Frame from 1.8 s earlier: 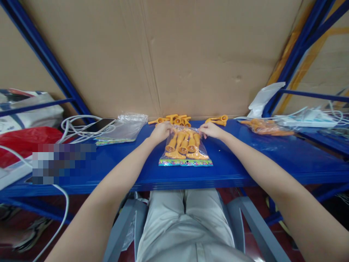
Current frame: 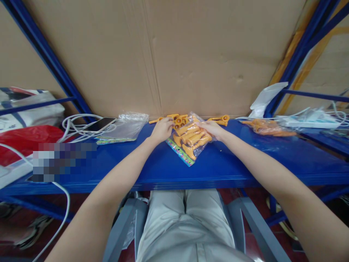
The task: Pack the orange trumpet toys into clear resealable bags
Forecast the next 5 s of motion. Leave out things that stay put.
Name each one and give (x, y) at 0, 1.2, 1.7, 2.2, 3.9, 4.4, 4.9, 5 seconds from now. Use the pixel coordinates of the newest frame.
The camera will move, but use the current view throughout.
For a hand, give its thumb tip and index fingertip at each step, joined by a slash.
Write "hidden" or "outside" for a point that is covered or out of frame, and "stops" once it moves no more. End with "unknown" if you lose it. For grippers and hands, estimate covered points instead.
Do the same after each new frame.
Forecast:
clear bag filled with orange trumpets: (189, 138) (188, 142) (182, 139) (183, 138) (274, 115) (268, 121) stops
left hand: (171, 125)/(175, 127) (197, 147)/(209, 147) (196, 143)/(206, 142) (196, 141)/(203, 142) (182, 129)/(188, 129) stops
right hand: (195, 124)/(195, 128) (194, 127)/(194, 130) (193, 128)/(193, 130) (193, 131)/(194, 131) (284, 112)/(283, 106) (273, 117)/(300, 111) (250, 118)/(269, 115) (249, 120)/(270, 117)

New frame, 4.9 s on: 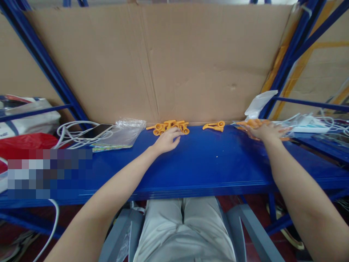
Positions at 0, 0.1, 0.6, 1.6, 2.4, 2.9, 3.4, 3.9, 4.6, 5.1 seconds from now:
bunch of orange toy trumpets: (171, 127) (171, 127) (174, 128) (175, 128) (196, 129) (191, 129) stops
clear resealable bag with colorful header: (121, 135) (121, 135) (121, 135) (121, 135) (121, 135) (121, 135) (122, 133) (134, 136) (158, 140) (161, 139)
left hand: (179, 137)/(186, 136) (178, 136)/(185, 135) (167, 137)/(167, 129) (165, 128)/(164, 123) (189, 127)/(185, 121) (153, 125)/(150, 121) (138, 135)/(135, 134) unknown
right hand: (245, 124)/(263, 121) (244, 126)/(264, 122) (216, 126)/(217, 123) (218, 129)/(217, 123) (216, 130)/(217, 121) (214, 134)/(216, 120) (217, 130)/(218, 123) (217, 131)/(216, 122) (217, 126)/(220, 123) unknown

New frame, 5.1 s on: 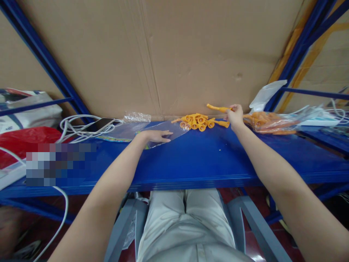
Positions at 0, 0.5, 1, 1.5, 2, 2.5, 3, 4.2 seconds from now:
orange toy trumpet: (213, 117) (203, 117) (197, 129) (199, 129) (191, 129) (188, 134) (183, 135) (179, 135)
clear resealable bag with colorful header: (162, 132) (164, 134) (162, 137) (161, 138) (166, 132) (169, 130) (173, 130) (186, 134)
left hand: (170, 141)/(173, 133) (170, 135)/(167, 139) (176, 135)/(185, 134) (178, 138)/(188, 137) (181, 134)/(186, 130) (180, 130)/(187, 126) (158, 128)/(148, 122) (171, 131)/(168, 128)

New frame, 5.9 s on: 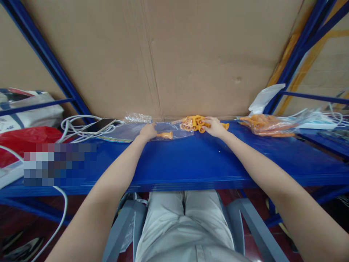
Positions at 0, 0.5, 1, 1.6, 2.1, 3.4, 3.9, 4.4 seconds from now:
orange toy trumpet: (223, 126) (223, 126) (224, 126) (225, 126) (223, 125) (196, 129) (183, 134) (183, 135)
clear resealable bag with colorful header: (170, 131) (172, 131) (172, 132) (172, 132) (173, 132) (173, 134) (174, 136) (176, 137)
left hand: (155, 132)/(156, 125) (163, 129)/(163, 126) (164, 132)/(167, 131) (164, 131)/(166, 130) (164, 130)/(164, 129) (165, 131)/(165, 129) (167, 126)/(165, 124) unknown
right hand: (202, 127)/(200, 122) (201, 128)/(200, 126) (207, 125)/(204, 125) (207, 126)/(203, 124) (224, 120)/(223, 118) (202, 119)/(203, 117) (190, 137)/(186, 131) unknown

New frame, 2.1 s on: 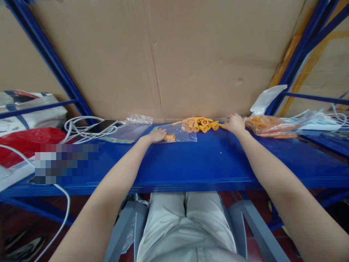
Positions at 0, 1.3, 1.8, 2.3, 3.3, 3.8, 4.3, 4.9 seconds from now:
orange toy trumpet: (167, 138) (167, 138) (167, 138) (170, 141) (174, 145) (165, 142) stops
orange toy trumpet: (225, 126) (197, 129) (185, 135) (184, 135) (183, 136) (170, 133) stops
clear resealable bag with colorful header: (174, 133) (174, 135) (175, 137) (177, 138) (182, 141) (176, 137) (173, 136) (173, 136)
orange toy trumpet: hidden hidden hidden hidden hidden (207, 125) (211, 127) (222, 116)
right hand: (226, 120)/(224, 119) (203, 120)/(204, 118) (191, 138)/(188, 132) unknown

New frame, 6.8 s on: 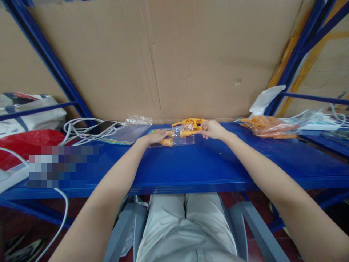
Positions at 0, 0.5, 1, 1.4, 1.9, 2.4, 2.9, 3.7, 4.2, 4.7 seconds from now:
orange toy trumpet: (170, 134) (170, 134) (168, 137) (168, 139) (175, 139) stops
clear resealable bag with colorful header: (172, 137) (173, 139) (174, 141) (175, 142) (174, 141) (175, 140) (177, 142) stops
orange toy trumpet: (192, 132) (185, 130) (180, 134) (177, 135) (177, 135) (177, 133) (179, 134) (180, 135) (179, 135) hidden
left hand: (169, 132)/(168, 130) (167, 127)/(165, 126) (163, 120)/(167, 124) (162, 120)/(168, 125) (171, 131)/(169, 128) (172, 131)/(170, 126) (176, 134)/(174, 126) (177, 134)/(175, 125) (179, 136)/(175, 126) (180, 136)/(177, 126)
right hand: (199, 132)/(201, 133) (191, 133)/(192, 133) (189, 138)/(189, 138) (187, 139)/(189, 141) (188, 139)/(187, 137) (191, 138)/(186, 130) (189, 134)/(185, 136) (191, 140)/(186, 139) (188, 141)/(184, 140) unknown

